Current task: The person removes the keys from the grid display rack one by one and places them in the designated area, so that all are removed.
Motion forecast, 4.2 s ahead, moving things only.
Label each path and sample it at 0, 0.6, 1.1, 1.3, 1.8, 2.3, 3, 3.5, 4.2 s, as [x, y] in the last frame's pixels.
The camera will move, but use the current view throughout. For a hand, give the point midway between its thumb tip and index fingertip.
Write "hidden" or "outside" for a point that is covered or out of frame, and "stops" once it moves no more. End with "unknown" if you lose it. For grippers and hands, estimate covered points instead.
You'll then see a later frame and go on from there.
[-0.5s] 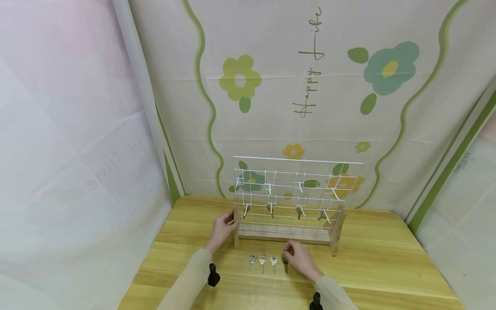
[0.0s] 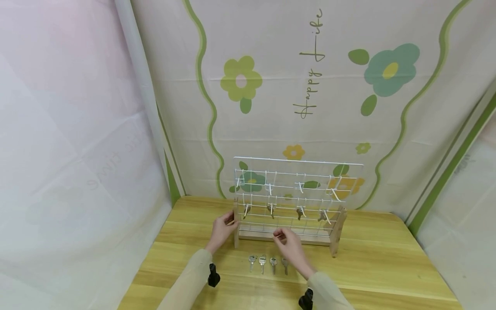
silver key: [246, 213] [246, 213] [246, 213] [246, 213] [246, 215] [246, 218] [245, 223] [246, 225] [272, 243]
right hand: [273, 239] [255, 222] [249, 212] [248, 212] [247, 211] [247, 214] [247, 220] [248, 222] [276, 241]

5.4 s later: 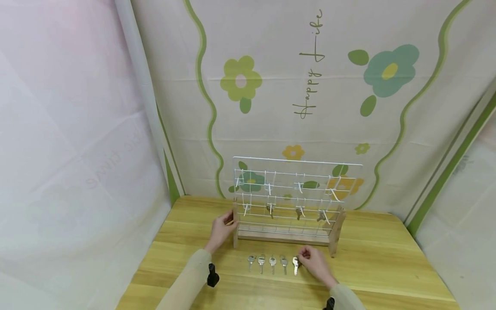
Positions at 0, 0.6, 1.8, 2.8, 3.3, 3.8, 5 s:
silver key: [269, 209] [269, 209] [269, 209] [270, 210] [269, 216] [268, 220] [299, 253]
right hand: [300, 260] [297, 260] [281, 228] [271, 211] [272, 215] [272, 218] [304, 251]

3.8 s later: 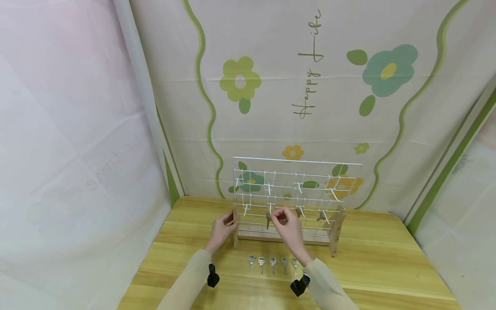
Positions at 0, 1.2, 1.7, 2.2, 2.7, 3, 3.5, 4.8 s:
silver key: [268, 220] [299, 253] [306, 263] stops
right hand: [272, 218] [304, 251] [310, 259] [311, 262] [311, 263] [312, 258] [308, 234] [302, 214]

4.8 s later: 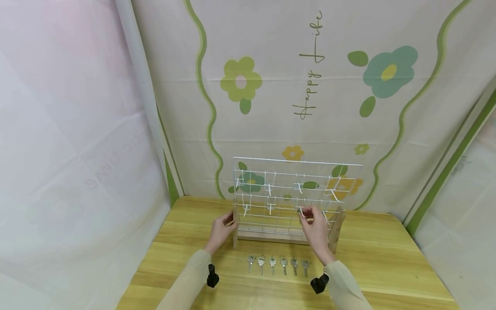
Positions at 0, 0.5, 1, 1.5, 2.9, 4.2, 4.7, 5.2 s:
silver key: [300, 214] [301, 222] [306, 236] [313, 250] [316, 267] stops
right hand: [302, 215] [306, 219] [311, 235] [319, 248] [322, 266] [331, 224] [325, 217] [327, 218]

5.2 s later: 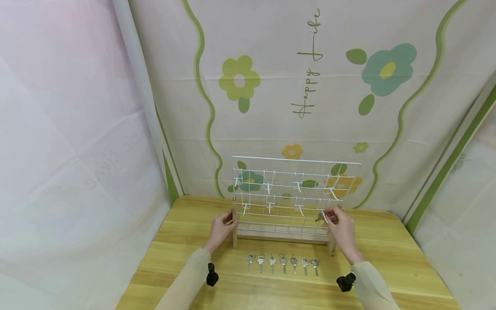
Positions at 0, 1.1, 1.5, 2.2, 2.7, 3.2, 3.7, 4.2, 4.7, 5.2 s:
silver key: [320, 217] [322, 225] [323, 225] [322, 227] [325, 230] [328, 246] [331, 259] [327, 267] [325, 267] [323, 267]
right hand: [326, 217] [330, 225] [330, 225] [332, 227] [333, 229] [335, 242] [333, 259] [328, 263] stops

